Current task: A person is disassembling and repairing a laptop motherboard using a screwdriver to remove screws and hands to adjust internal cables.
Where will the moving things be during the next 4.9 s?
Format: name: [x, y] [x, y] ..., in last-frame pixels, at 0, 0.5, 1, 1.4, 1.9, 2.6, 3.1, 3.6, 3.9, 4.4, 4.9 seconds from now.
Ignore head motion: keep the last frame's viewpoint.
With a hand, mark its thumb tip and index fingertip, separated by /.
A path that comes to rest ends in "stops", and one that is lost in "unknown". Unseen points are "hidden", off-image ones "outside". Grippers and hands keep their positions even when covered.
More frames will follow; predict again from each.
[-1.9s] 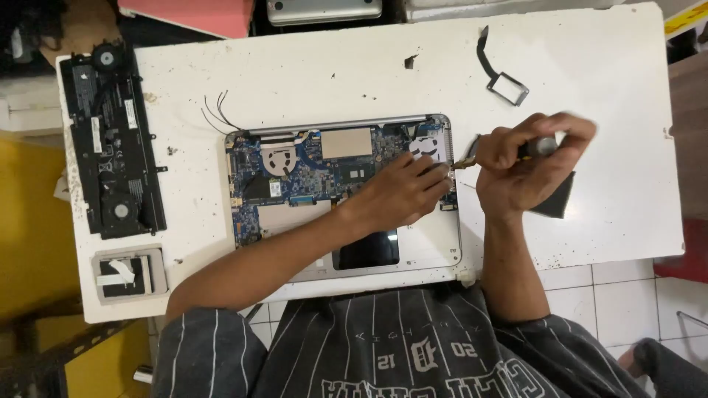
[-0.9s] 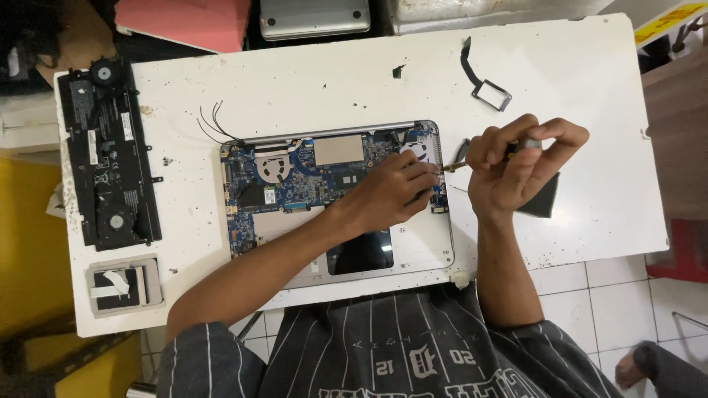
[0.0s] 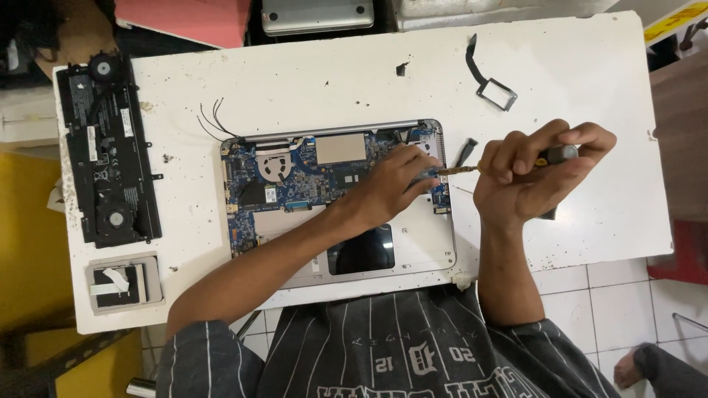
yellow and black screwdriver: [503, 164] [514, 158] [510, 151] [513, 151] [539, 140] [547, 171] [540, 180] [525, 168] [515, 159] [508, 145] [503, 125]
opened laptop with exposed motherboard: [338, 205] [338, 205] [338, 205] [338, 205] [338, 205] [343, 204] [342, 205] [341, 207] [340, 208] [334, 225] [331, 231]
left hand: [437, 181]/[439, 168] [420, 164]/[422, 159] [358, 106]/[366, 107] [363, 103]/[370, 98] [415, 157]/[411, 121] [429, 163]/[430, 145] [417, 184]/[412, 174] [409, 131]/[404, 123] [418, 130]/[412, 111] [407, 141]/[400, 140] [402, 143]/[395, 138]
right hand: [583, 162]/[559, 146] [625, 155]/[606, 133] [610, 139]/[584, 128] [616, 141]/[589, 129] [639, 133]/[624, 126] [643, 155]/[630, 147] [632, 158]/[609, 154] [610, 132]/[609, 132] [591, 114]/[576, 107] [594, 106]/[573, 101] [579, 89]/[575, 77]

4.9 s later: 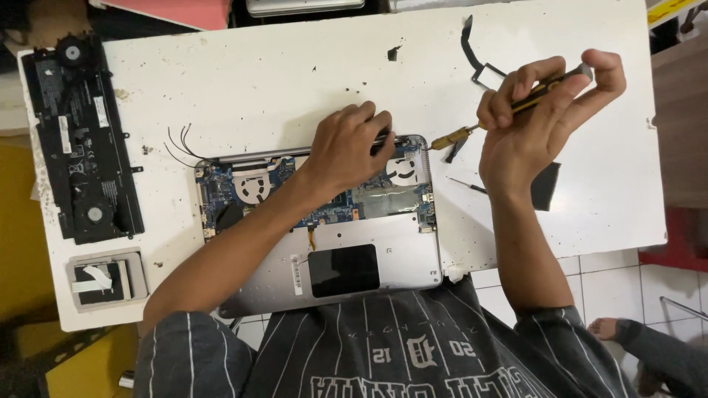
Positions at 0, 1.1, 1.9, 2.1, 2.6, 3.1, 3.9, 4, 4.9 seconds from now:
yellow and black screwdriver: [498, 116] [459, 123] [442, 123] [437, 125] [452, 119] [444, 120] stops
left hand: [392, 134]/[385, 128] [394, 128]/[389, 130] [370, 131]/[400, 127] [381, 133]/[389, 136] [395, 146]/[403, 132] [391, 147]/[402, 147] [393, 152]/[396, 147] [389, 152]/[396, 149] [364, 147]/[399, 140]
right hand: [581, 77]/[576, 64] [506, 110]/[511, 97] [478, 104]/[488, 97] [471, 113]/[482, 103] [498, 104]/[494, 93] [491, 99]/[465, 112] [499, 91]/[474, 97] [497, 92]/[468, 103] [496, 103]/[479, 93]

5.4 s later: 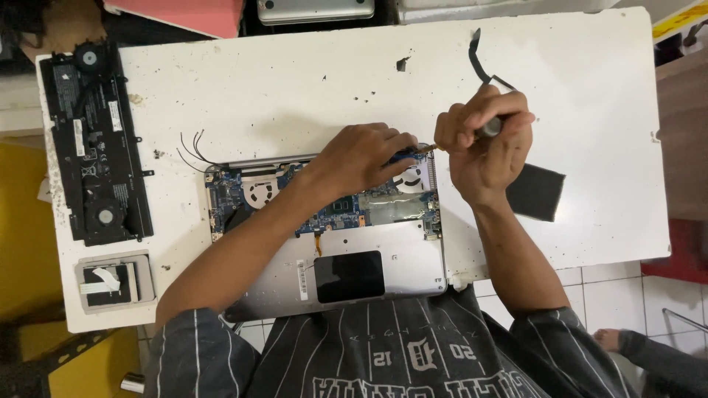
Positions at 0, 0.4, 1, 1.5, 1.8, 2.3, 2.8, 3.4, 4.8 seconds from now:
right hand: [531, 122]/[481, 121] [522, 134]/[480, 112] [519, 122]/[466, 127] [494, 137]/[494, 114] [518, 136]/[484, 110] [505, 130]/[499, 107] [519, 115]/[474, 114] [549, 116]/[500, 101] [558, 109]/[508, 100]

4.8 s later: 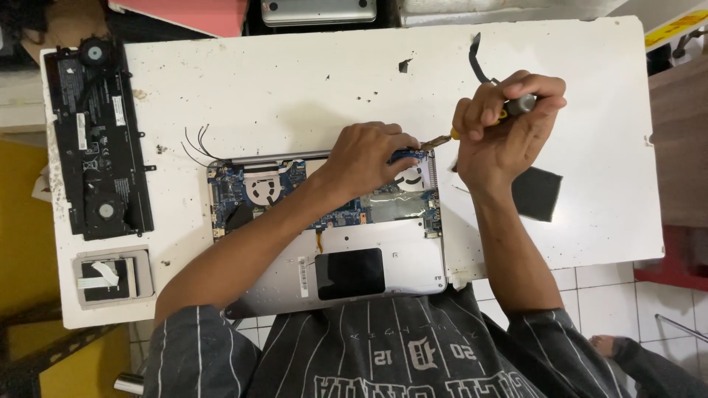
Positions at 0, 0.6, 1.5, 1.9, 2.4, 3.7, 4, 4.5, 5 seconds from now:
yellow and black screwdriver: [470, 127] [465, 128] [477, 129] [489, 118] [489, 118] [494, 129] [488, 133] [465, 142] [495, 124]
left hand: [418, 163]/[418, 145] [416, 161]/[416, 144] [419, 153]/[422, 140] [393, 120]/[393, 117] [379, 97]/[383, 104] [399, 164]/[410, 152] [395, 150]/[403, 149] [409, 147]/[410, 143] [397, 147]/[398, 143]
right hand: [560, 103]/[511, 95] [544, 103]/[502, 97] [577, 112]/[533, 100] [595, 116]/[552, 97] [590, 106]/[555, 97] [595, 102]/[559, 96] [587, 98]/[548, 98] [554, 100]/[517, 103] [580, 83]/[550, 88]

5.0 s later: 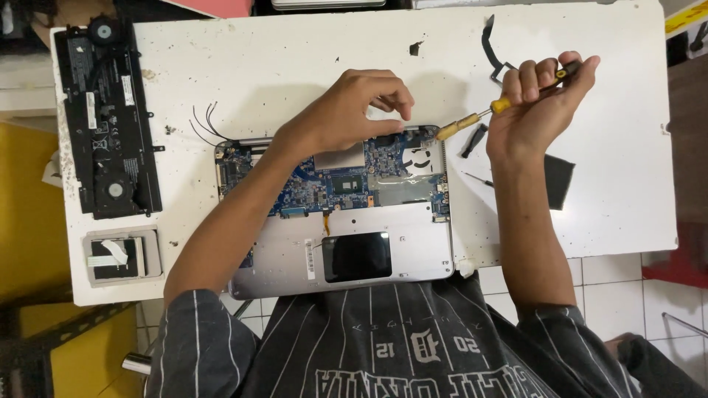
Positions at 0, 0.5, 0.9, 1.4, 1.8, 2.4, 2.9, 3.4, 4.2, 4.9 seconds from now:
yellow and black screwdriver: [506, 104] [475, 117] [424, 136] [428, 129] [426, 132] [427, 131] [426, 127] [426, 131] [434, 131] [522, 116]
left hand: [404, 125]/[405, 121] [361, 136]/[360, 130] [359, 141]/[353, 138] [358, 144]/[354, 139] [359, 141]/[352, 139] [349, 119]/[353, 120] [306, 81]/[311, 80] [331, 108]/[337, 106] [369, 132]/[366, 128] [369, 129]/[364, 131]
right hand: [596, 59]/[563, 65] [436, 82]/[433, 84] [371, 137]/[368, 130] [367, 136]/[368, 131] [364, 137]/[370, 133] [365, 139]/[362, 129] [363, 137]/[357, 125] [366, 133]/[370, 125] [383, 127]/[376, 124] [567, 63]/[507, 71]

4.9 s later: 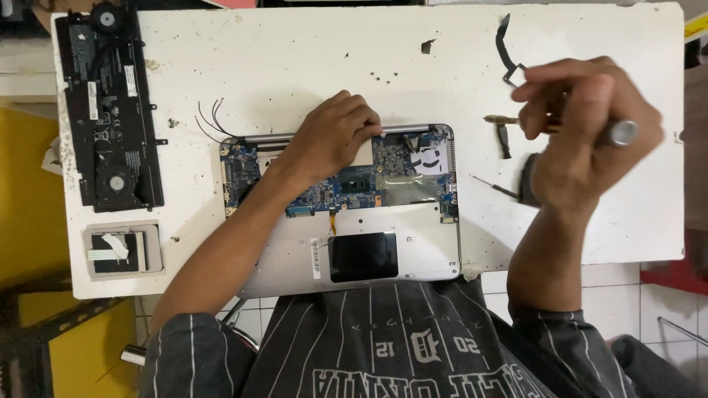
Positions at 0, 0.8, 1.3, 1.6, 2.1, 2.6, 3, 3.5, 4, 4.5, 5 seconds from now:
yellow and black screwdriver: [548, 126] [495, 104] [461, 138] [459, 145] [426, 148] [405, 158] [408, 157] [399, 154] [395, 157] stops
left hand: [381, 130]/[375, 131] [361, 155]/[354, 128] [374, 180]/[374, 128] [378, 181]/[382, 128] [371, 167]/[388, 129] [371, 165]/[386, 143] [385, 173]/[384, 169] [384, 172]/[379, 170] stops
right hand: [602, 74]/[532, 78] [573, 52]/[597, 45] [512, 93]/[518, 89] [521, 118]/[519, 117] [474, 140]/[476, 133] [446, 161]/[452, 145] [446, 168]/[442, 148] [445, 162]/[424, 138] [448, 140]/[429, 133] [454, 129]/[419, 147] [452, 142]/[425, 136]

